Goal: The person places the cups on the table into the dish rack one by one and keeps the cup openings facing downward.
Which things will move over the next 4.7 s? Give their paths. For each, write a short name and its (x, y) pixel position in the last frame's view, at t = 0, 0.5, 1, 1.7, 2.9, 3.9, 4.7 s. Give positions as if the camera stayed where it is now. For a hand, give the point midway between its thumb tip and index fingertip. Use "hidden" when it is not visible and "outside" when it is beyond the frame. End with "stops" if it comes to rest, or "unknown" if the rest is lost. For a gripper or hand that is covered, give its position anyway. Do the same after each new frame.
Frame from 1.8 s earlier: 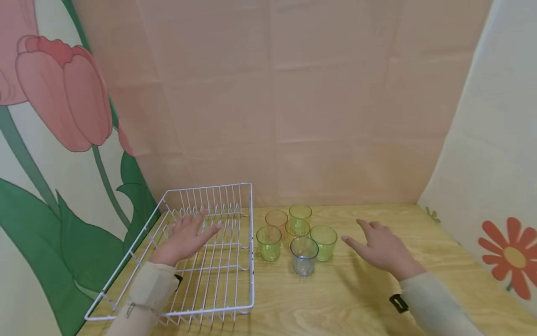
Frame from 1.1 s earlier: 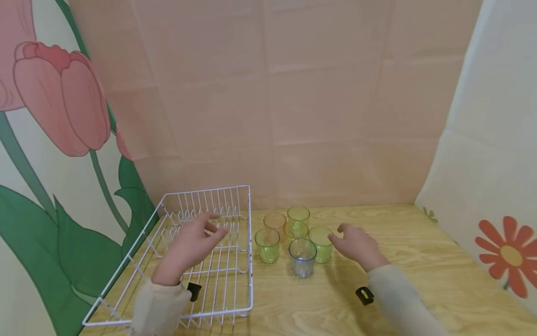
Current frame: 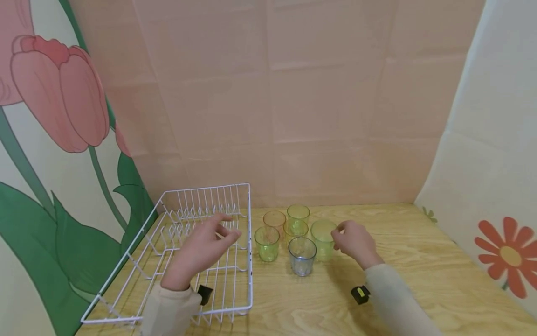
green transparent cup: (323, 239) (321, 220) (299, 234) (286, 236) (282, 243) (279, 243) (275, 254)
left hand: (252, 225) (261, 227) (282, 226) (290, 228) (294, 236) (287, 237) (291, 243)
right hand: (351, 232) (348, 214) (325, 225) (313, 231) (305, 229) (298, 237) (291, 254)

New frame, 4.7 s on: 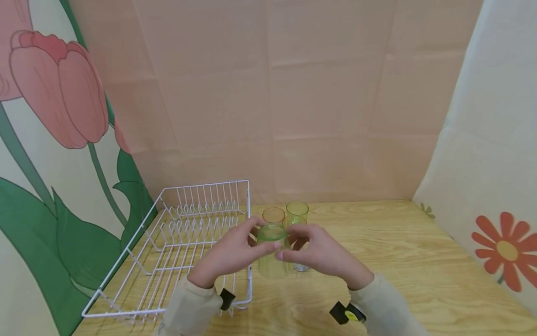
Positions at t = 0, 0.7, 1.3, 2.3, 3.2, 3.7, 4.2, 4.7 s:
green transparent cup: (274, 250) (216, 225) (178, 229) (170, 242) stops
left hand: (290, 239) (227, 216) (189, 223) (179, 240) (182, 240) (182, 235) stops
right hand: (290, 249) (295, 253) (305, 253) (305, 255) (304, 257) (305, 260) (313, 252) (320, 239)

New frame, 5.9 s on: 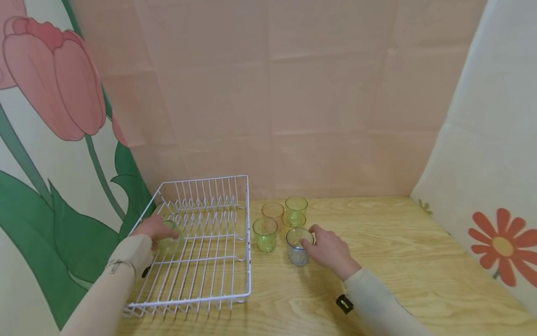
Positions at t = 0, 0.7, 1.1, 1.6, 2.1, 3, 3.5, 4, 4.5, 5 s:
blue transparent cup: (300, 246) (300, 246) (299, 247) (299, 247) (299, 247) (290, 236) (280, 226) (280, 226) (286, 233) (285, 236)
left hand: (182, 230) (181, 218) (207, 216) (227, 225) (243, 224) (267, 220) (279, 214) (282, 220) (288, 222) (289, 220)
right hand: (319, 236) (321, 239) (323, 240) (325, 240) (325, 241) (314, 228) (304, 221) stops

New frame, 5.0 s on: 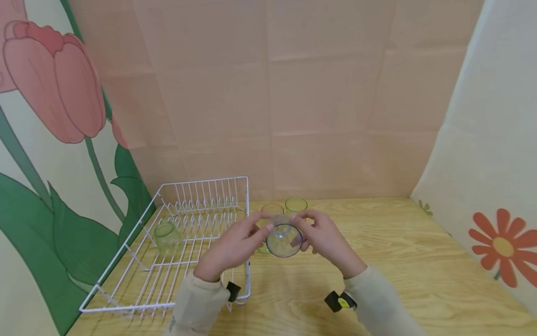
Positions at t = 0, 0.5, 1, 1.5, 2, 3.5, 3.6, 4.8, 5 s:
blue transparent cup: (284, 237) (281, 237) (281, 236) (282, 236) (279, 236) (273, 244) (272, 244) (216, 236) (209, 236)
left hand: (288, 221) (285, 219) (286, 222) (287, 225) (285, 225) (289, 233) (289, 234) (228, 230) (220, 228)
right hand: (305, 218) (302, 221) (301, 220) (299, 226) (296, 231) (288, 240) (287, 240) (288, 260) (288, 262)

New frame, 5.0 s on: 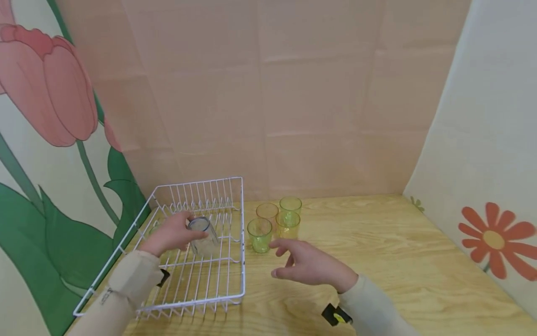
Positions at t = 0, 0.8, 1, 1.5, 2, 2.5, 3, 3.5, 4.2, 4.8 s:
blue transparent cup: (204, 236) (193, 238) (192, 238) stops
left hand: (215, 228) (203, 232) (201, 231) (200, 230) (201, 227) (215, 218) (274, 253) (285, 254) (267, 240) (262, 231)
right hand: (283, 260) (284, 263) (284, 264) (285, 265) (288, 262) (301, 235) (313, 220) (313, 221) (312, 222) (313, 227)

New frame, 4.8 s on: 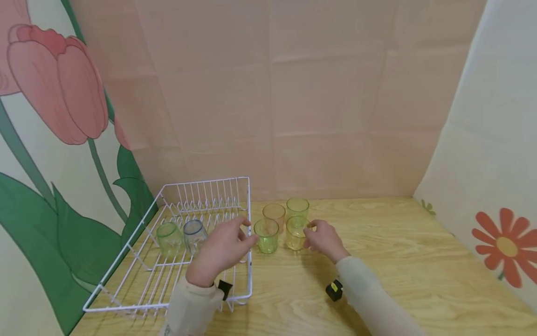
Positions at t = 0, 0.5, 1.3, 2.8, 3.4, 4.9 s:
yellow transparent cup: (296, 233) (297, 231) (279, 236) (284, 244) (278, 247) (277, 243)
left hand: (270, 232) (270, 231) (280, 227) (290, 233) (285, 231) (285, 234)
right hand: (321, 229) (321, 227) (303, 232) (304, 224) (298, 229) (297, 232)

